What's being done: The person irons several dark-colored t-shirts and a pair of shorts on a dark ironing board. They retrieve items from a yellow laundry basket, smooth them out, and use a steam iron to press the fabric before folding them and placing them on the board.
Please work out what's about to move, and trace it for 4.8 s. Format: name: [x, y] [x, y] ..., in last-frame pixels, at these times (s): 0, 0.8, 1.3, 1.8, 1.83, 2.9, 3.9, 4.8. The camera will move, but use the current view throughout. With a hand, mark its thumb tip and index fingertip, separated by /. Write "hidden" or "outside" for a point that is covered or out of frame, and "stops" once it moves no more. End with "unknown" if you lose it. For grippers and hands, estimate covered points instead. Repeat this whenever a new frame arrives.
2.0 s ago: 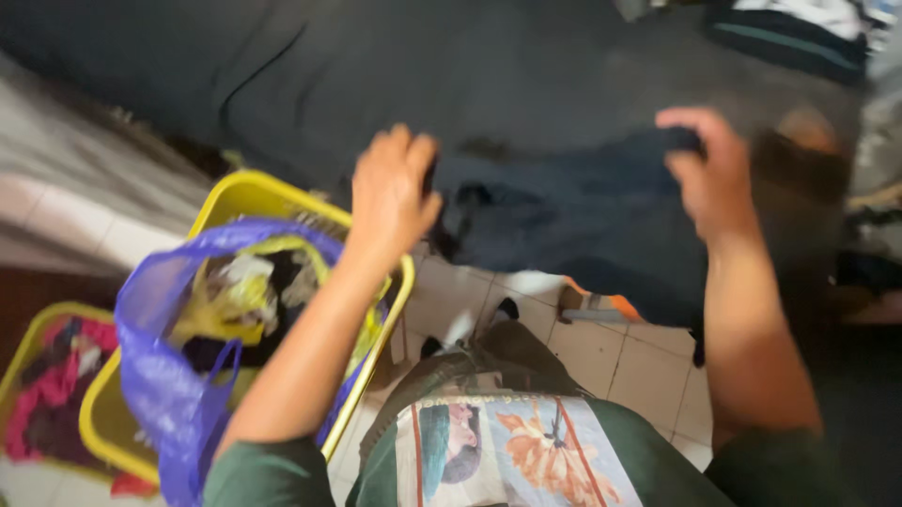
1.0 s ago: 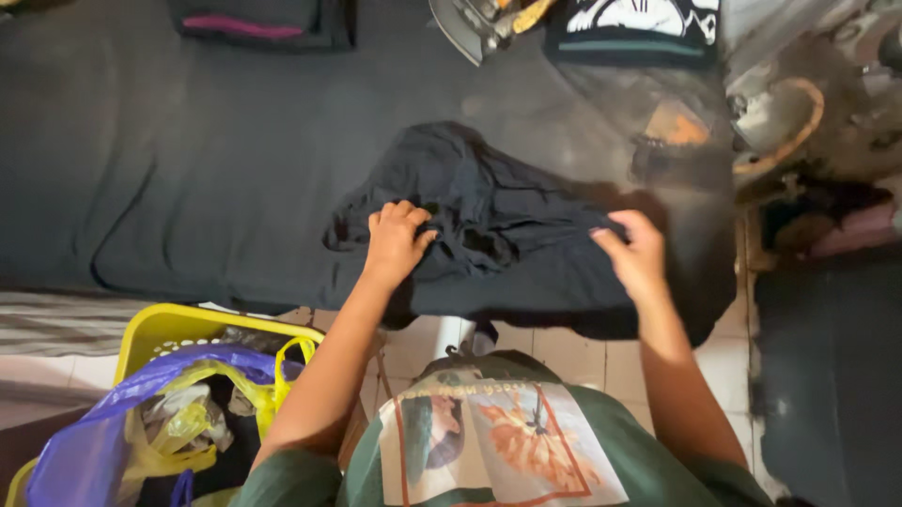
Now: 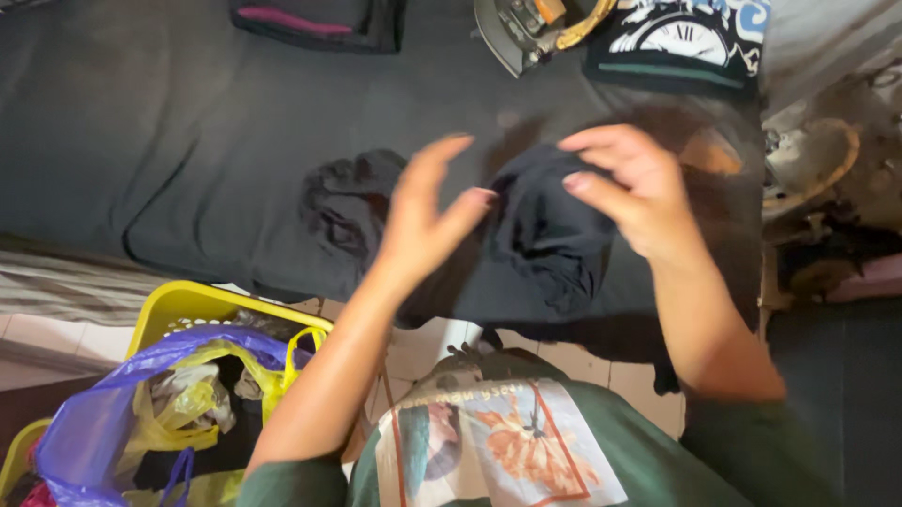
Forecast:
black underwear: [550, 225] [550, 171] [569, 119] [520, 186] [521, 186] [598, 42] [560, 189] [562, 193]
left hand: [475, 194]/[450, 135] [374, 116]/[386, 94] [401, 129]/[413, 109] [568, 256]/[553, 238] [565, 246]/[553, 230] outside [431, 262]/[437, 242] [448, 257]/[450, 230]
right hand: [582, 177]/[582, 138] [727, 131]/[710, 110] [749, 164]/[744, 140] [581, 239]/[574, 219] [582, 233]/[577, 214] outside [638, 292]/[640, 270] [635, 291]/[637, 271]

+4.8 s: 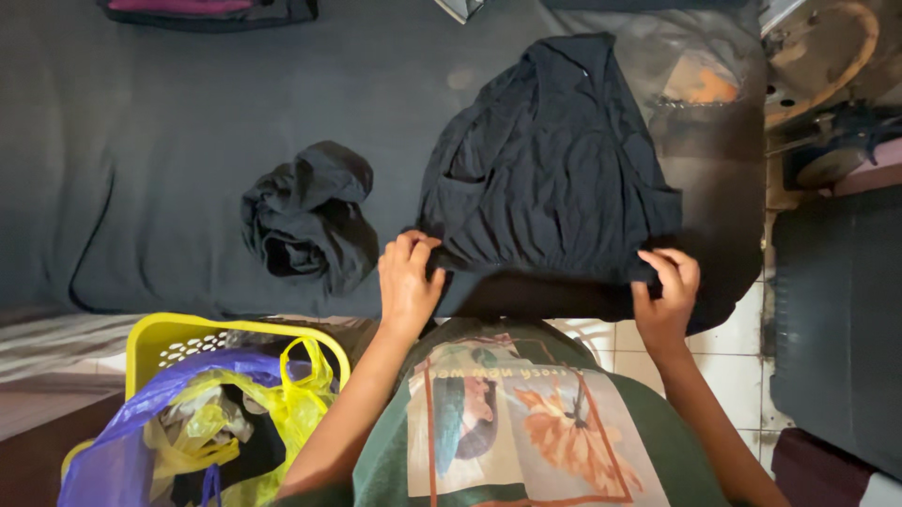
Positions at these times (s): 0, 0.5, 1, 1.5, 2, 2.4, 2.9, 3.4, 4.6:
black underwear: [550, 183] [554, 114] outside [509, 206] [505, 195] [495, 187] [517, 208] [493, 174] [696, 145]
left hand: [436, 270]/[433, 243] [360, 114]/[367, 112] outside [395, 227]/[401, 229] [474, 251]/[467, 219] [449, 169]/[436, 153] [473, 155]/[483, 152] [440, 157]/[478, 134] [513, 259]/[524, 244]
right hand: [642, 278]/[643, 257] [748, 146]/[722, 160] outside [650, 214]/[645, 209] [565, 246]/[566, 197] [541, 154]/[540, 153] [590, 189]/[549, 171] [621, 123]/[612, 89] [762, 74]/[760, 60]

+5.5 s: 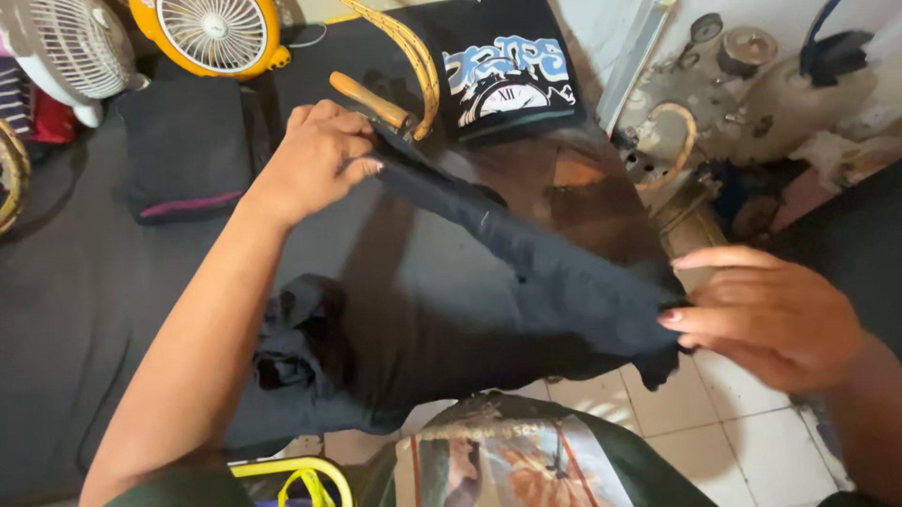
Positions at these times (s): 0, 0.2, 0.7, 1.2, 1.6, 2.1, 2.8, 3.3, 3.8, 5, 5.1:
black underwear: [528, 253] [557, 303] [514, 195] [541, 217] [515, 250] [496, 290] [504, 293] [488, 286] [496, 272] [495, 241] [496, 243]
left hand: [377, 168]/[371, 153] [365, 165]/[365, 153] [335, 169]/[316, 156] [328, 214]/[318, 194] [386, 202]/[387, 202] [406, 224]/[397, 219] [404, 242]/[396, 242] [422, 263]/[412, 234] [469, 364]/[462, 317] [417, 225]/[402, 216] [428, 221]/[414, 210]
right hand: [714, 334]/[689, 323] [741, 345]/[711, 321] [726, 131]/[733, 148] [821, 138]/[838, 152] [639, 150]/[633, 153] [543, 202]/[554, 181] [580, 207]/[587, 204] [527, 246]/[533, 212] [556, 375]/[531, 360] [562, 199]/[573, 185] [552, 193]/[562, 175]

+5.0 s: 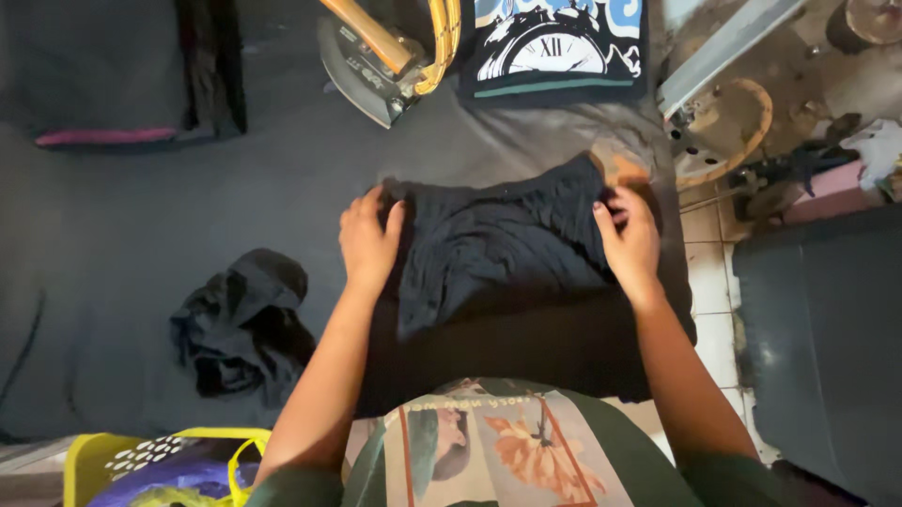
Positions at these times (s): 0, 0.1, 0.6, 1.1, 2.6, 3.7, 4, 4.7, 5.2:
black underwear: [500, 246] [501, 249] [526, 290] [488, 259] [490, 197] [468, 258] [476, 257] [485, 261] [499, 259]
left hand: [406, 212]/[388, 196] [421, 209]/[405, 190] [420, 293]/[420, 282] [366, 228]/[346, 231] [202, 153]/[194, 163] [353, 350]/[335, 343] [358, 348]/[335, 343] [451, 356]/[449, 335] [432, 365]/[426, 347]
right hand: [596, 206]/[615, 188] [585, 194]/[603, 171] [647, 278]/[642, 266] [576, 190]/[591, 180] [725, 71]/[734, 43] [586, 309]/[590, 300] [606, 318]/[611, 312] [625, 248]/[630, 239] [611, 264]/[634, 264]

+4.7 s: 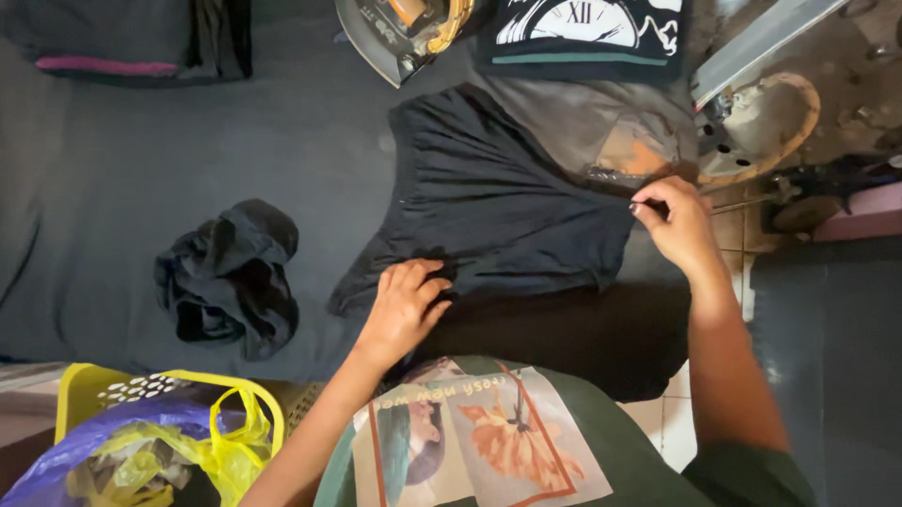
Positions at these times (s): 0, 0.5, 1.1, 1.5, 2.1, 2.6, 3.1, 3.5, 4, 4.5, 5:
black underwear: [486, 211] [502, 211] [471, 199] [471, 206] [493, 191] [506, 178] [511, 176] [503, 161] [488, 165] [484, 150] [482, 163]
steam iron with wooden handle: [390, 34] [390, 34] [390, 34] [390, 34] [390, 34] [390, 34] [390, 34] [390, 34] outside [489, 155] [495, 209]
left hand: [447, 304]/[446, 282] [427, 312]/[422, 294] [399, 316]/[384, 287] [385, 318]/[381, 285] [422, 270]/[427, 262] [466, 199]/[453, 157] [455, 265]/[466, 241] [468, 130]/[444, 98] [398, 78]/[388, 59] [450, 290]/[453, 264] [425, 300]/[414, 284]
right hand: [629, 206]/[635, 197] [613, 224]/[636, 225] [457, 234]/[459, 192] [482, 323]/[468, 260] [535, 265]/[527, 257] [547, 214]/[556, 204] [554, 267]/[551, 262] outside outside [522, 166]/[535, 130] [523, 216]/[539, 194]

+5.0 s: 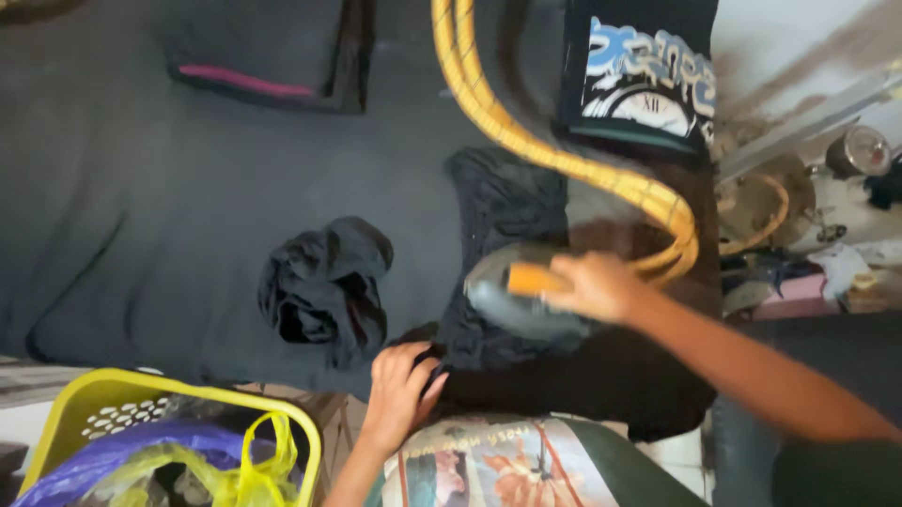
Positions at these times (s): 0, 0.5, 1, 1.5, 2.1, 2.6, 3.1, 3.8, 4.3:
black underwear: [510, 246] [517, 279] [514, 242] [510, 262] [500, 264] [489, 248] [503, 267] [495, 235] [508, 250]
steam iron with wooden handle: [524, 293] [508, 199] [493, 115] [472, 93] stops
left hand: [443, 374]/[436, 358] [434, 371]/[422, 344] [423, 373]/[415, 349] [439, 394]/[433, 361] [426, 378]/[431, 368] [440, 284]/[423, 249] [441, 291]/[427, 265] [458, 315]/[448, 305] [441, 322]/[435, 288]
right hand: [543, 298]/[557, 278] [519, 184]/[541, 168] [535, 139]/[532, 81] [469, 92]/[479, 26] [537, 401]/[531, 376] [539, 281]/[546, 264] [558, 310]/[562, 297] [464, 267]/[472, 258] [512, 322]/[520, 284]

